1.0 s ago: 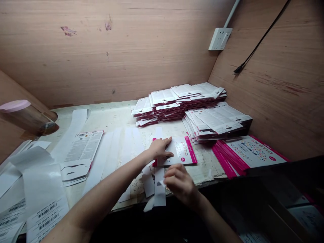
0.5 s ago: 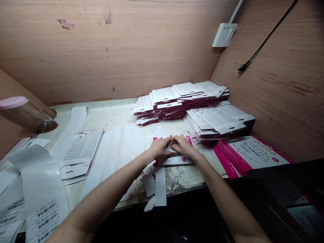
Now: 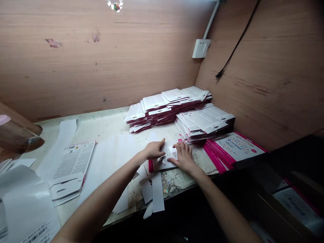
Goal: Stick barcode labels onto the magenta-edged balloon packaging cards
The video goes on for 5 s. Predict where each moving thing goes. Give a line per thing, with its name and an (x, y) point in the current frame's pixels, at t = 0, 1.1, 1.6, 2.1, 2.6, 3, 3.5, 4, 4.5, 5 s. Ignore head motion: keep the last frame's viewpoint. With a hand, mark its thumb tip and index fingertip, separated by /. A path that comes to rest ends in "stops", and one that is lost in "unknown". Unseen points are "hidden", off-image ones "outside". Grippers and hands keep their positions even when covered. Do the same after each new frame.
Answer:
bundle of magenta-edged balloon cards: (170, 155) (239, 144) (244, 146) stops
bundle of magenta-edged balloon cards: hidden hidden (196, 123) (191, 121) (177, 165) (181, 170) (179, 168) (182, 167) (159, 152) (157, 155)
left hand: (165, 154)/(166, 139) (160, 157)/(158, 151) (156, 164)/(157, 159) (160, 161)/(160, 147) (162, 168)/(159, 154) (164, 168)/(161, 160) (165, 168)/(163, 156) (166, 168)/(161, 163) (154, 172)/(152, 151) (154, 175)/(154, 152)
right hand: (169, 158)/(173, 148) (245, 141)/(256, 137) (200, 133)/(195, 126) (211, 128)/(197, 121) (194, 172)/(203, 151) (217, 158)/(210, 141) (234, 148)/(233, 139) (196, 174)/(198, 168) (166, 146)/(168, 143) (150, 135)/(150, 130)

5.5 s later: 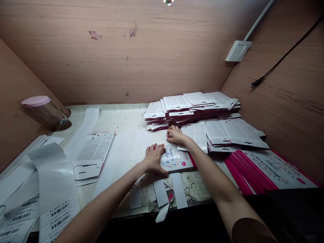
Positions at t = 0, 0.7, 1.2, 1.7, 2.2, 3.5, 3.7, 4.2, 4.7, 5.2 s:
single magenta-edged balloon card: (195, 136) (189, 140) stops
white paper strip: (178, 189) (180, 191) (177, 165) (176, 166) hidden (175, 167) (174, 166) hidden hidden hidden
left hand: (168, 177)/(167, 153) (168, 176)/(171, 151) (168, 179)/(175, 153) (170, 175)/(173, 143) (171, 161)/(170, 145) (170, 164)/(171, 144) (170, 164)/(171, 143) (175, 167)/(169, 149) (174, 167)/(169, 145) (173, 166)/(168, 140)
right hand: (168, 141)/(167, 136) (174, 189)/(170, 176) (177, 157)/(177, 160) (172, 154)/(175, 154) (150, 187)/(145, 179) (172, 149)/(172, 147) (171, 152)/(171, 149) (171, 151)/(169, 147) (171, 151)/(168, 147) (170, 148)/(169, 137)

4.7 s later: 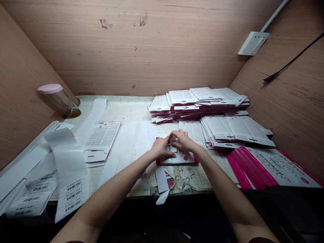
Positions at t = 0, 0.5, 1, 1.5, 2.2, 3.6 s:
bundle of magenta-edged balloon cards: (177, 151) (176, 151) (176, 151) (170, 150) (292, 166) (276, 162)
left hand: (176, 158)/(172, 138) (175, 157)/(171, 133) (174, 157)/(173, 140) (173, 138)/(167, 135) (179, 150)/(173, 140) (188, 150)/(167, 115)
right hand: (174, 144)/(171, 139) (173, 140)/(172, 131) (174, 151)/(171, 143) (189, 164)/(191, 153) (295, 166)/(304, 170) (288, 142)/(273, 151)

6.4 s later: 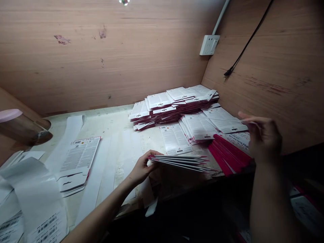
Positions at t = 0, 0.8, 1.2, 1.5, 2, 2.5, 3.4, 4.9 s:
bundle of magenta-edged balloon cards: (180, 163) (157, 160) (142, 165) (142, 167) (142, 166) (142, 167) (138, 169) (145, 167)
single magenta-edged balloon card: (238, 122) (205, 122) stops
white paper strip: (147, 192) (147, 192) (147, 192) (147, 192) (145, 196) (151, 194) (142, 171) hidden
left hand: (162, 163)/(162, 157) (141, 156)/(136, 145) (139, 192)/(137, 161) (141, 191)/(138, 160) (141, 190)/(136, 156) (140, 191)/(141, 157) (144, 174)/(144, 161) (141, 173)/(143, 159)
right hand: (248, 123)/(247, 117) (171, 149)/(173, 142) (147, 155)/(151, 150) (140, 144)/(139, 141) (135, 144)/(130, 139) (148, 206)/(145, 201) (142, 167)/(145, 167) (128, 192)/(128, 193)

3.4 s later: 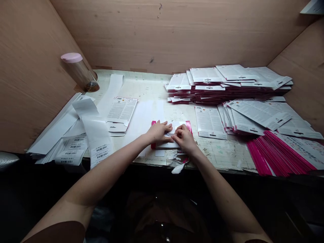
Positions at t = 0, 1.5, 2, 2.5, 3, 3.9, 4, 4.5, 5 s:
bundle of magenta-edged balloon cards: (171, 135) (172, 135) (169, 136) (170, 136) (169, 136) (294, 143) (298, 145) (301, 145) (301, 145)
bundle of magenta-edged balloon cards: hidden hidden hidden hidden hidden hidden hidden (233, 118) (216, 110)
barcode label: hidden (165, 147) (172, 131) (170, 131) hidden hidden hidden hidden hidden
left hand: (174, 142)/(174, 131) (170, 140)/(173, 129) (171, 140)/(172, 134) (172, 142)/(173, 122) (174, 132)/(171, 121) (174, 132)/(172, 124) (174, 133)/(171, 126) (167, 141)/(169, 137) (178, 139)/(172, 121)
right hand: (173, 135)/(176, 136) (167, 148)/(167, 148) unknown

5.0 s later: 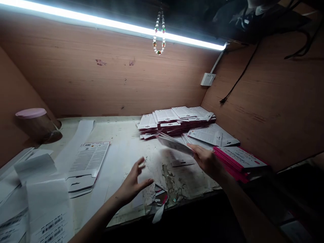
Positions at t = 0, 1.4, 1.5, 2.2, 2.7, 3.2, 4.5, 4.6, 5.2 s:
bundle of magenta-edged balloon cards: (176, 144) (167, 192) (167, 190) (170, 193) (140, 168) stops
single magenta-edged balloon card: (181, 159) (181, 159) (181, 159) (189, 182) hidden hidden hidden hidden hidden
white paper strip: hidden (135, 156) (135, 156) (135, 156) (135, 156) (135, 156) (130, 195) (132, 176) (135, 177)
left hand: (152, 179)/(145, 161) (149, 190)/(146, 188) (150, 189)/(146, 187) (151, 194)/(148, 174) (130, 173)/(118, 157) (138, 193)/(137, 168) (136, 179)/(140, 167) (134, 173)/(140, 167) (138, 176)/(139, 167)
right hand: (196, 153)/(187, 145) (192, 182)/(180, 168) (180, 169)/(177, 155) (210, 201)/(201, 182) (152, 160)/(156, 155) (142, 150)/(142, 145) (137, 196)/(135, 200) (137, 182)/(137, 186) (138, 170)/(140, 171)

